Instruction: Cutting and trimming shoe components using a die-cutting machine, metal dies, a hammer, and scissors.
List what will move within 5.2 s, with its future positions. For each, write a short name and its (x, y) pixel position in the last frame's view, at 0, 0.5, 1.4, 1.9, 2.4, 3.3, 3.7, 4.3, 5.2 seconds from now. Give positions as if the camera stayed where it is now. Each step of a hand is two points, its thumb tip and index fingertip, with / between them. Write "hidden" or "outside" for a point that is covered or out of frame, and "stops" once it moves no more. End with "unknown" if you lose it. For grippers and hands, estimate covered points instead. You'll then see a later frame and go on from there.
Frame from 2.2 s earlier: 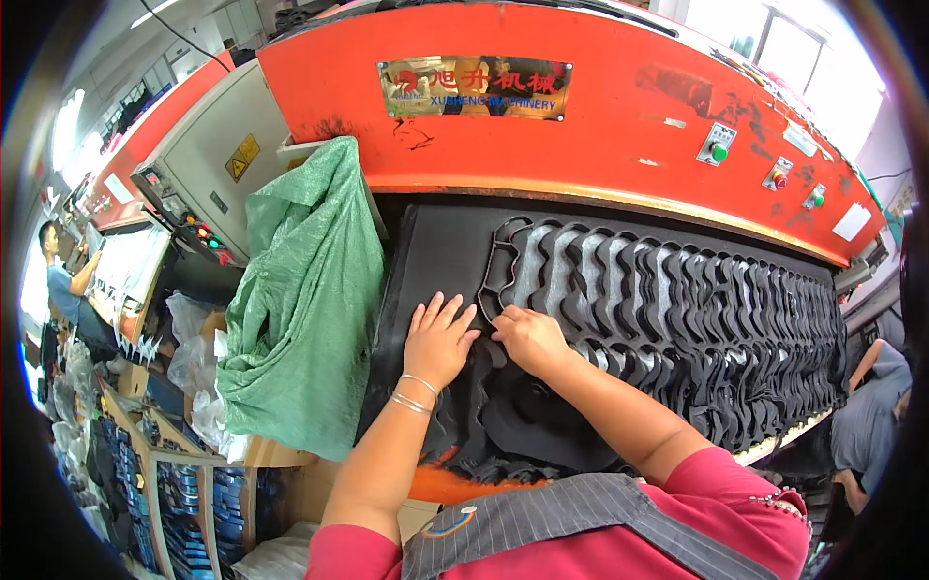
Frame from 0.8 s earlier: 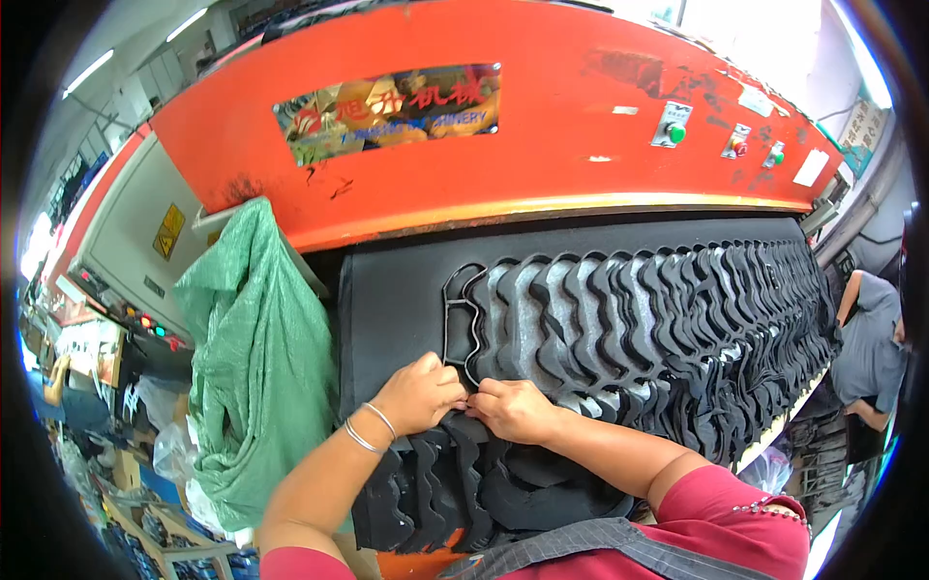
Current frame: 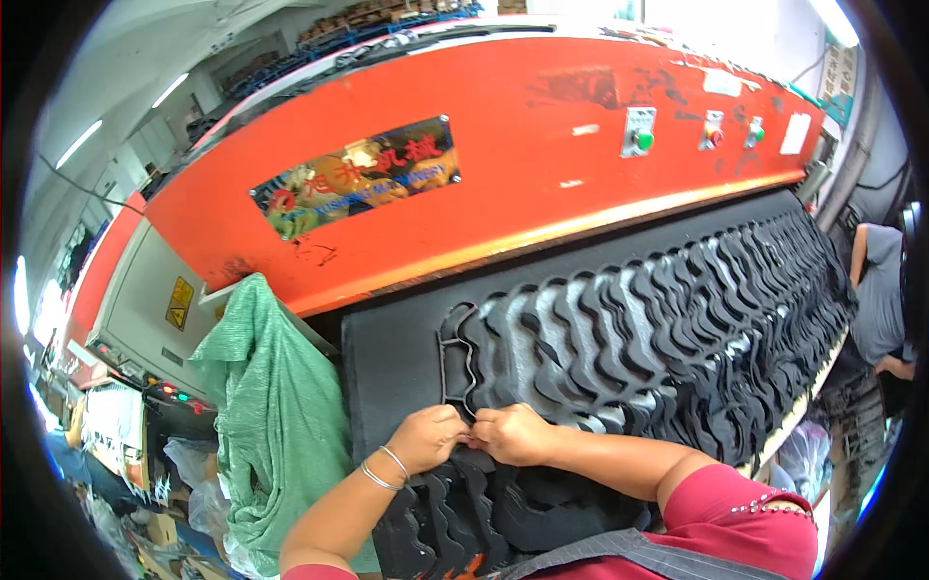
green and yellow hammer: hidden hidden (785, 80) (802, 121) (818, 174) (733, 269) (623, 305) (646, 363) (534, 21)
left hand: (460, 439)/(467, 436) (457, 437)/(456, 425) (684, 466)/(661, 443) (713, 449)/(692, 429) (712, 439)/(695, 419) (524, 525)/(516, 529) (527, 521)/(517, 526) (531, 529)/(520, 534) (451, 457)/(447, 455)
right hand: (472, 446)/(482, 440) (469, 448)/(468, 435) (798, 106)/(803, 94) unknown

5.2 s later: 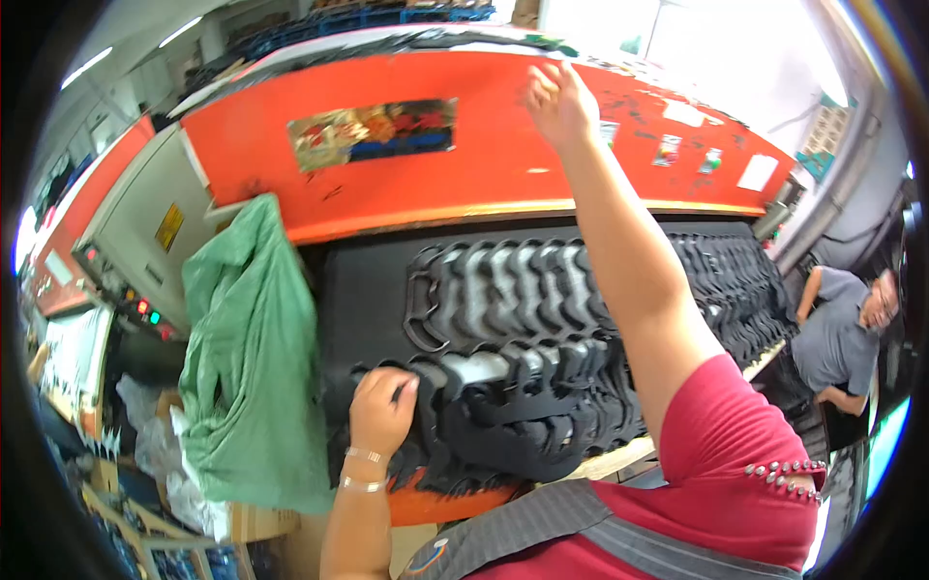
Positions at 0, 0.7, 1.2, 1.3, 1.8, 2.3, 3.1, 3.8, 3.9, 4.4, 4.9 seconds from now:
wavy metal cutting die: (424, 297) (423, 278) (508, 248) (532, 267) (586, 400) (616, 400) (614, 356) (591, 337) (503, 327) (393, 290) (391, 291)
bunch of black wavy cut pieces: hidden hidden hidden hidden hidden (582, 430) (513, 412) (465, 440) stops
left hand: (416, 382)/(413, 381) (423, 312)/(423, 311) (415, 324)/(409, 305) (426, 321)/(418, 305) (583, 430)/(587, 393) (619, 453)/(596, 403) (498, 442)/(484, 402) (355, 368)/(359, 346) (357, 369)/(361, 347) (362, 364)/(365, 343) (373, 353)/(367, 307)
right hand: (560, 65)/(545, 71) (440, 318)/(440, 317) (561, 281)/(556, 287) (587, 335)/(594, 334) (586, 450)/(566, 388) (595, 447)/(570, 397) (616, 369)/(625, 361) (598, 393)/(609, 380) (513, 389)/(529, 369) (391, 354)/(407, 322) (415, 352)/(403, 327)

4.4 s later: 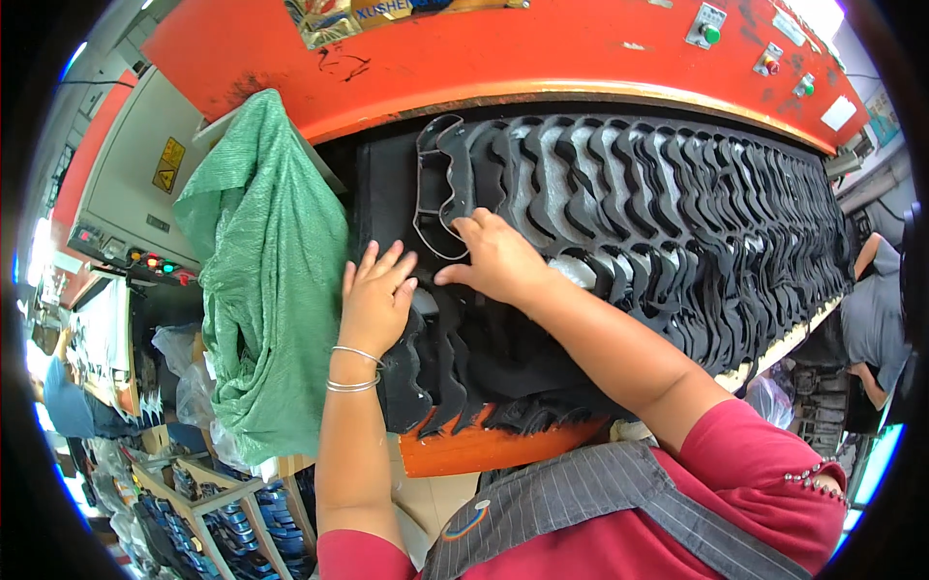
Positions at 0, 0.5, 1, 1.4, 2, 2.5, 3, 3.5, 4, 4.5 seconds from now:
wavy metal cutting die: (443, 186) (442, 186) (443, 192) (440, 190) hidden hidden hidden (457, 204) stops
green and yellow hammer: outside outside outside outside outside outside outside outside outside (578, 315)
black die-cut sheet stack on sliding tray: (602, 254) (602, 254) (600, 252) (624, 239) (717, 103) (717, 103) (647, 179) (616, 251) stops
left hand: (410, 284)/(412, 256) (422, 269)/(411, 212) (423, 277)/(412, 216) (413, 247)/(399, 189) (773, 112)/(760, 117) (610, 228)/(596, 246) (629, 279)/(615, 285) (590, 364)/(585, 353) (508, 357)/(499, 325) (488, 342)/(484, 340)
right hand: (446, 270)/(464, 226) (476, 265)/(461, 234) (472, 274)/(460, 240) (474, 245)/(475, 178) (832, 104)/(823, 111) (773, 170)/(768, 167) (651, 306)/(658, 278) unknown

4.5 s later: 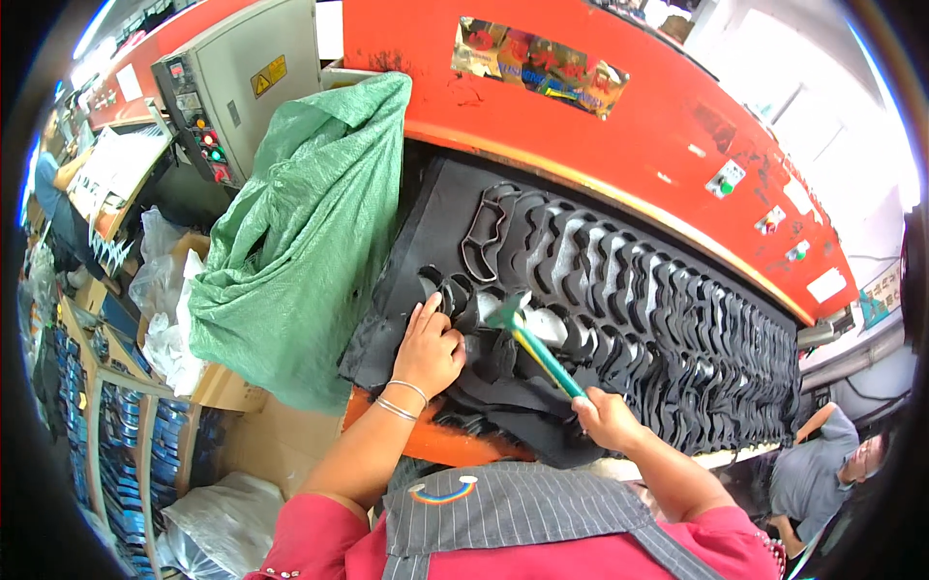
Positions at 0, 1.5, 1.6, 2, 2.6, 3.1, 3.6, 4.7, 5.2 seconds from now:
green and yellow hammer: (540, 352) (736, 267) (796, 319) (600, 245) (624, 229) (700, 111) (713, 66) stops
left hand: (461, 345)/(458, 342) (456, 339)/(451, 339) (459, 341)/(454, 341) (456, 342)/(452, 342) (484, 284)/(483, 276) (477, 290)/(472, 287) (462, 283)/(465, 275) (467, 287)/(472, 284) (457, 280)/(457, 244)
right hand: (574, 402)/(584, 409) (645, 360)/(626, 368) (693, 373)/(653, 365) (623, 320)/(615, 329) (602, 287)/(608, 292) (711, 138)/(692, 163) (573, 183)/(572, 178) (481, 294)/(480, 284) (483, 286)/(490, 286)

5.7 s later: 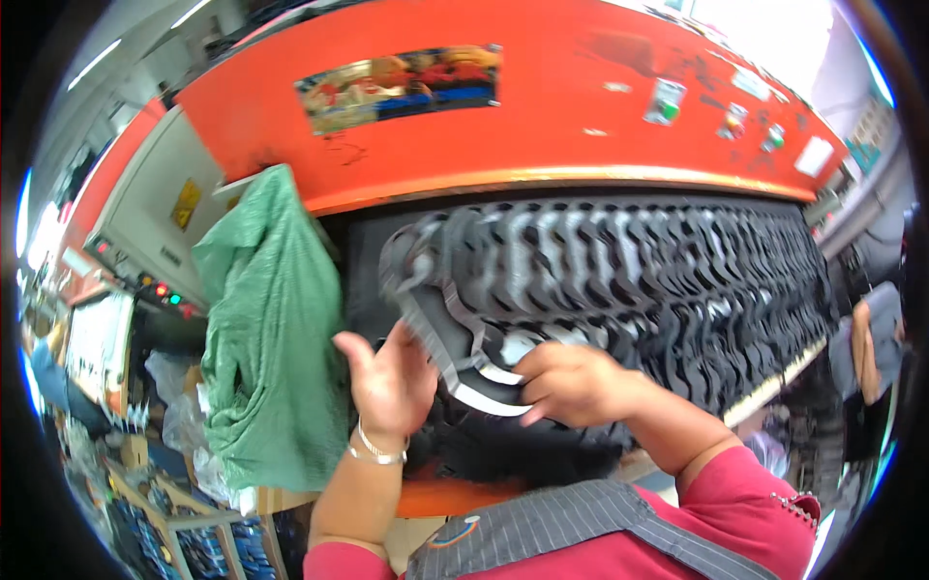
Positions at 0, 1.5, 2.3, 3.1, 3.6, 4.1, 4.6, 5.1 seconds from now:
wavy metal cutting die: (447, 322) (629, 303) (384, 265) (384, 271) (394, 254) stops
black die-cut sheet stack on sliding tray: (595, 316) (595, 316) (595, 316) (551, 317) (602, 251) (602, 251) (602, 251) (578, 254)
bunch of black wavy cut pieces: (443, 326) (539, 393) (525, 380) stops
left hand: (351, 331)/(417, 303) (529, 409)/(519, 357) (378, 339)/(360, 309) (376, 338)/(360, 303) (527, 234)/(519, 224) (714, 151)/(696, 153) (541, 348)/(534, 357) (575, 341)/(561, 344)
right hand: (527, 418)/(535, 398) (632, 391)/(631, 349) (411, 336)/(398, 300) (412, 326)/(399, 302) (702, 166)/(706, 138) (790, 134)/(805, 144) (789, 136)/(795, 144) (700, 35)/(626, 34)

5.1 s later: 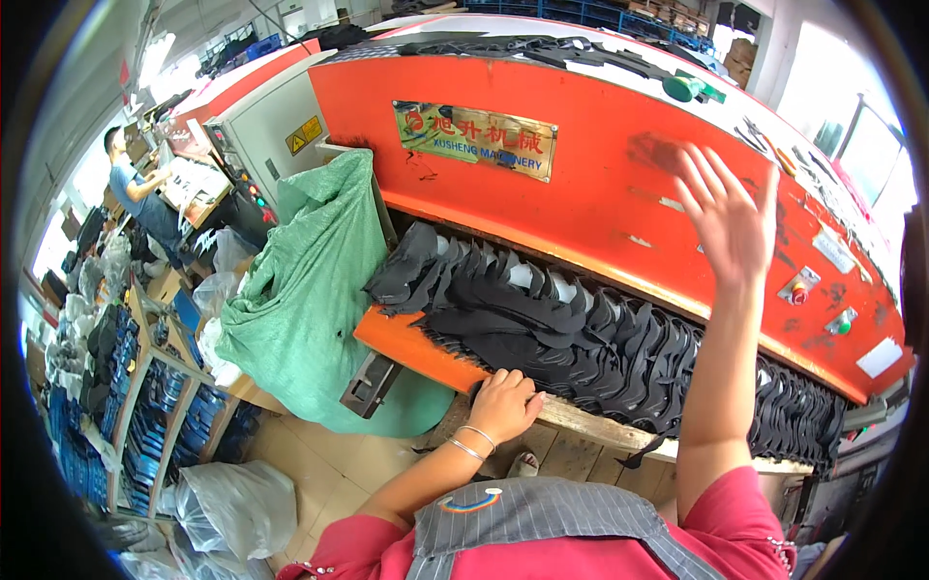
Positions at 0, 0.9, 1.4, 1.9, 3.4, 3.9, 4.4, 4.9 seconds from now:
wavy metal cutting die: (448, 255) (448, 255) (448, 255) (440, 276) (433, 277) (433, 277) (427, 277) (431, 269)
green and yellow hammer: (691, 88) (466, 383) (464, 383) (487, 313) (479, 378) (470, 346) (701, 101) (694, 100)
black die-cut sheet stack on sliding tray: (581, 331) (574, 392) stops
left hand: (541, 399)/(530, 396) (380, 355)/(371, 325) (384, 373)/(375, 339) (421, 328)/(422, 319) (392, 288)/(397, 274) (396, 298)/(400, 287) (415, 320)/(416, 321) (415, 323)/(421, 315)
right hand: (772, 170)/(703, 149) (500, 429)/(524, 430) (498, 434)/(522, 437) (511, 347)/(529, 358) (508, 426)/(536, 429) (497, 398)/(522, 410) (719, 105)/(693, 124) (427, 304)/(431, 288)

